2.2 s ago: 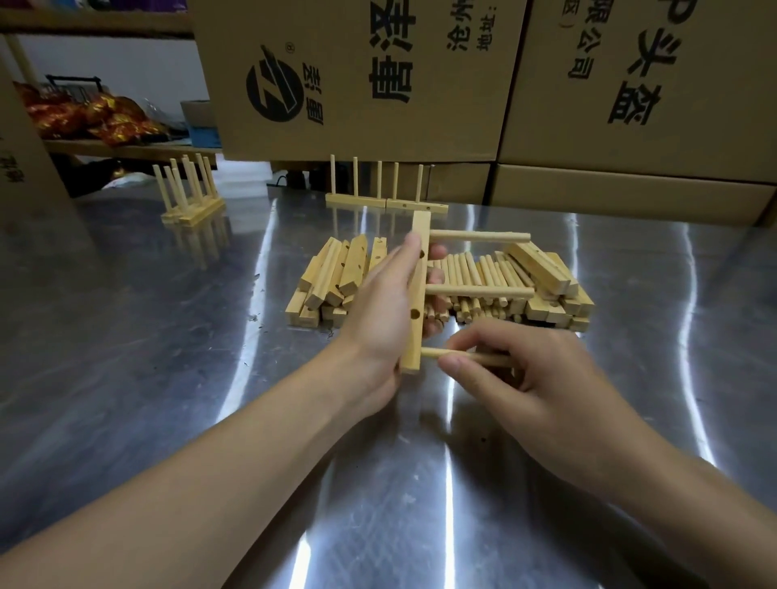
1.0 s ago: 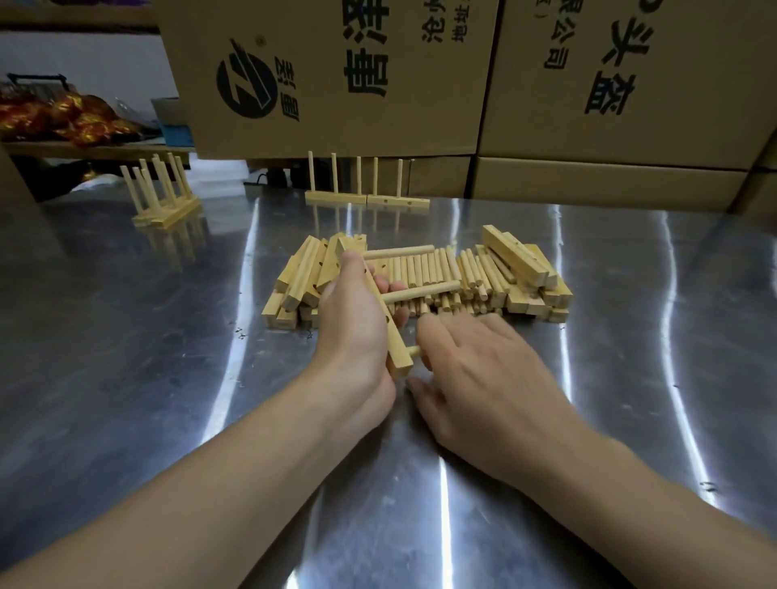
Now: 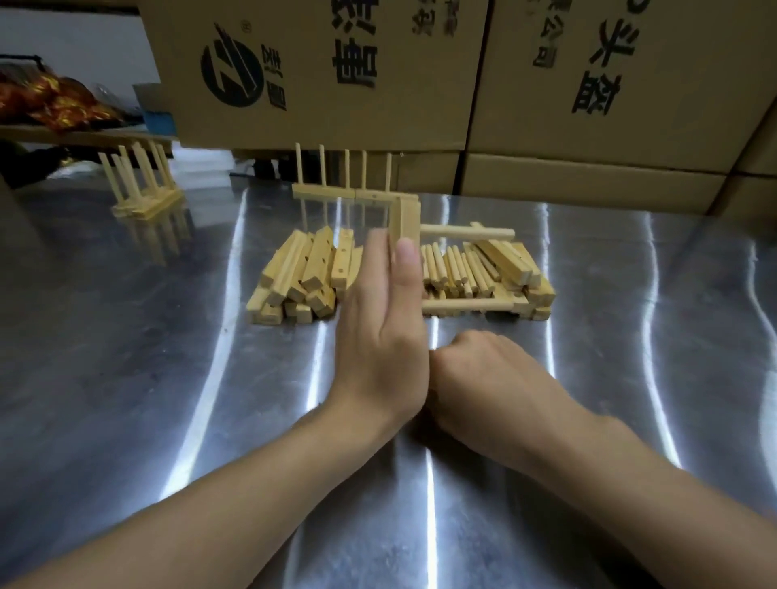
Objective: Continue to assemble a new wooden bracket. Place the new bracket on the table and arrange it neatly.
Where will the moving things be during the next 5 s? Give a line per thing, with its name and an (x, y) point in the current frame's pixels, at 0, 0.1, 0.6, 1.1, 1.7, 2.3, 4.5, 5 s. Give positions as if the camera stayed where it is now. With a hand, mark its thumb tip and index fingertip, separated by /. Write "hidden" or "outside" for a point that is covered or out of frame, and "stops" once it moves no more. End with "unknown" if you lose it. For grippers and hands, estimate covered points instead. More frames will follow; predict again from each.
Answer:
wooden bracket bar with pegs: (409, 273) (391, 256) (358, 287) (418, 228) hidden hidden (452, 200) (452, 200)
round wooden dowel: hidden hidden (430, 324) (499, 207) hidden hidden (479, 178) (479, 178)
wooden bracket bar with pegs: (386, 196) (386, 196) (386, 196) (386, 196) (386, 196) (386, 196) hidden (390, 223)
left hand: (400, 240)/(426, 278) (385, 230)/(418, 263) (326, 228)/(377, 250) (369, 221)/(385, 211) unknown
right hand: (429, 391)/(437, 398) (420, 380)/(424, 381) (397, 368)/(400, 348) (465, 239)/(460, 245) unknown

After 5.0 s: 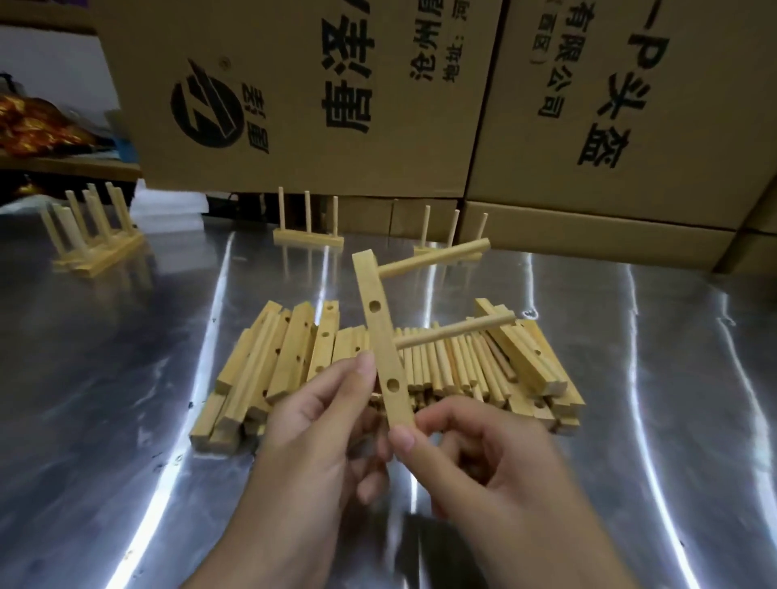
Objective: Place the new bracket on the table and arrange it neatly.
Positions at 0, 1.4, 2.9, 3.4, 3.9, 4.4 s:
wooden bracket bar with pegs: (384, 342) (359, 346) (419, 390) (431, 398) (433, 404) (421, 394)
round wooden dowel: hidden (442, 360) (546, 446) (544, 489) (530, 501) (542, 458)
left hand: (375, 361)/(406, 365) (354, 351)/(392, 343) (419, 405)/(453, 396) (432, 427)/(459, 408) (435, 434)/(458, 407) (428, 416)/(447, 396)
right hand: (390, 446)/(398, 453) (468, 398)/(470, 397) (524, 482)/(508, 450) (503, 506)/(506, 500) (473, 479)/(504, 519) (521, 485)/(488, 468)

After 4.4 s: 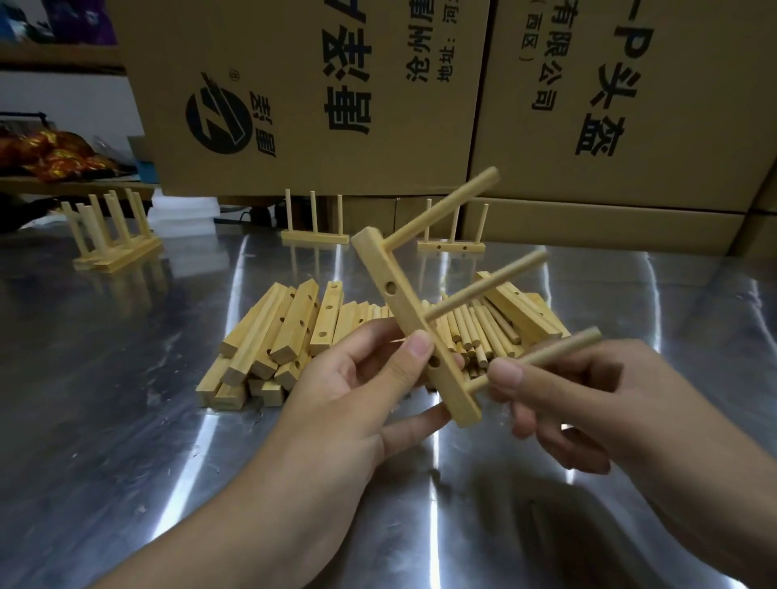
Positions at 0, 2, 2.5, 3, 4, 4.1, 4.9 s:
wooden bracket bar with pegs: (416, 325) hidden (380, 244) stops
round wooden dowel: (534, 359) hidden (406, 221) stops
wooden bar with drilled holes: (514, 306) (514, 306) (514, 306) (514, 306) (515, 270) (497, 287) (454, 405)

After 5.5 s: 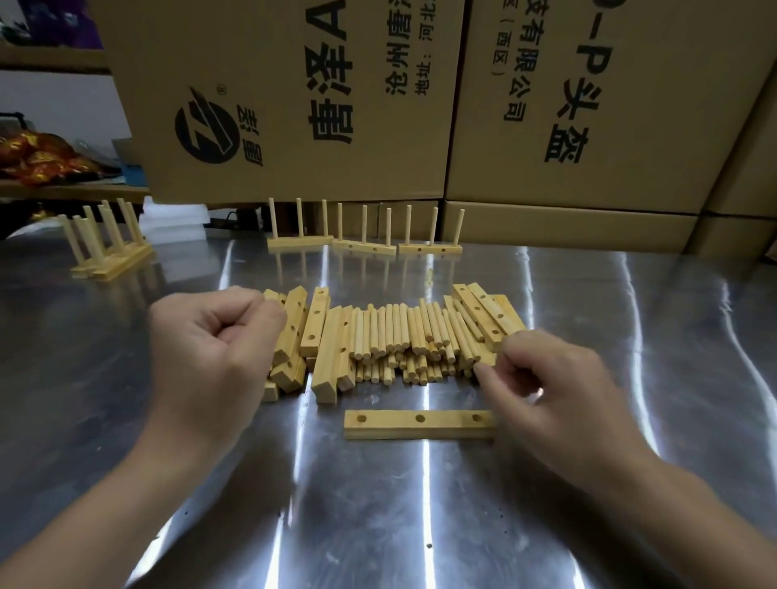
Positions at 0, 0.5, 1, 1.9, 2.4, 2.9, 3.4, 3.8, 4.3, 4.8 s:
wooden bar with drilled holes: (420, 424) (420, 424) (420, 424) (420, 424) (420, 424) (419, 396) (369, 408) (371, 413) (361, 412) (372, 437)
round wooden dowel: hidden hidden (486, 316) (425, 329) (418, 374) (495, 355) (482, 344) (473, 351) (434, 359) (444, 369)
left hand: (275, 307)/(249, 369) (284, 311)/(249, 370) (304, 313)/(268, 373) (367, 341)/(375, 318) (399, 367)/(406, 344) (394, 371)/(388, 365) (382, 329)/(412, 324) (387, 338)/(409, 326) (396, 364)/(412, 335) (413, 367)/(424, 354)
right hand: (481, 369)/(520, 394) (466, 372)/(457, 369) (505, 334)/(501, 328) (475, 353)/(477, 327) (432, 399)/(433, 381) (472, 362)/(476, 347) (465, 353)/(469, 333) (453, 362)/(454, 342) (442, 352)/(467, 410) (453, 336)/(449, 408)

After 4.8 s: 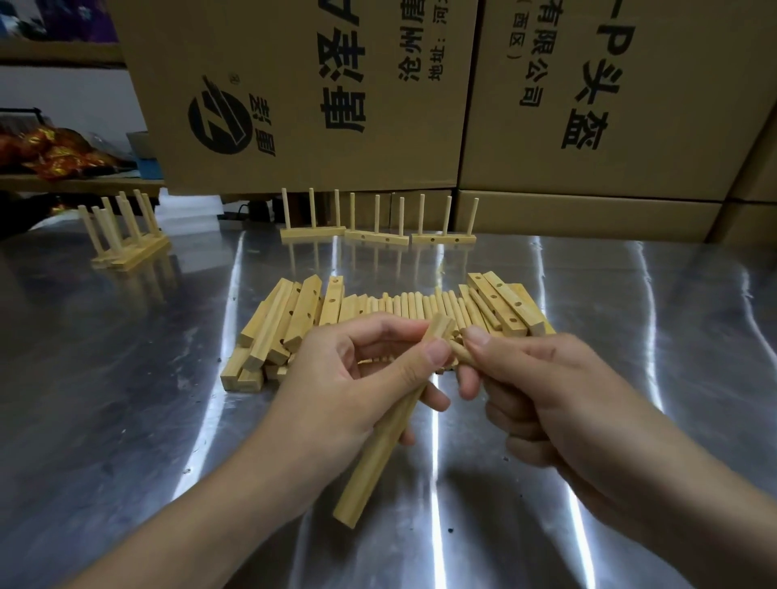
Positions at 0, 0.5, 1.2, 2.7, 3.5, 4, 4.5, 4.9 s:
wooden bar with drilled holes: (393, 421) (392, 429) (438, 342) (451, 355) (454, 348) (433, 334) (328, 374) (325, 377)
round wooden dowel: (466, 355) (451, 350) (452, 356) (445, 372) (448, 369) (450, 367) (387, 293) (386, 291)
left hand: (435, 352)/(445, 340) (432, 341)/(445, 346) (439, 347)/(448, 293) (451, 352)/(468, 354) (463, 356)/(467, 376) (431, 333)/(454, 357) (315, 277)/(350, 348) (313, 278)/(338, 358)
right hand: (475, 321)/(471, 394) (466, 350)/(469, 396) (426, 403)/(460, 398) (446, 396)/(450, 418) (448, 399)/(443, 417) (415, 410)/(444, 398) (485, 352)/(498, 289) (490, 369)/(489, 330)

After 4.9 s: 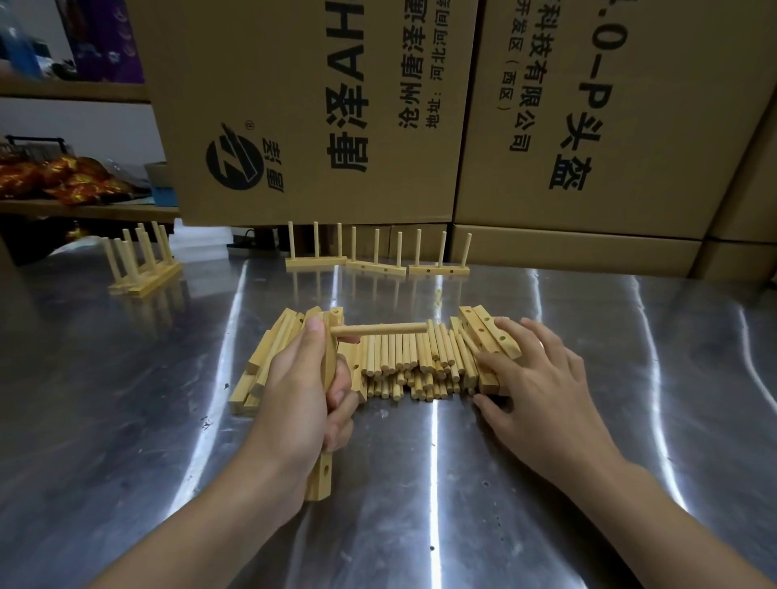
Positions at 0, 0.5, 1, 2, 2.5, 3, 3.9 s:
wooden bar with drilled holes: (324, 406) (319, 402) (322, 401) (321, 395) (319, 397) (320, 397) (340, 407)
round wooden dowel: (379, 329) (369, 325) (355, 306) (369, 313) (369, 317) (367, 313) (390, 319)
round wooden dowel: hidden hidden (449, 334) (428, 341) (435, 347) (432, 344) (427, 366)
left hand: (316, 316)/(336, 388) (306, 319)/(352, 342) (356, 350)/(345, 335) (376, 352)/(358, 329) (379, 350)/(356, 331) (372, 346)/(358, 331) (350, 321)/(391, 340)
right hand: (475, 398)/(475, 361) (489, 397)/(486, 376) (498, 341)/(496, 319) (473, 361)/(474, 342) (476, 359)/(482, 343) (476, 359)/(477, 345) (451, 379)/(454, 360)

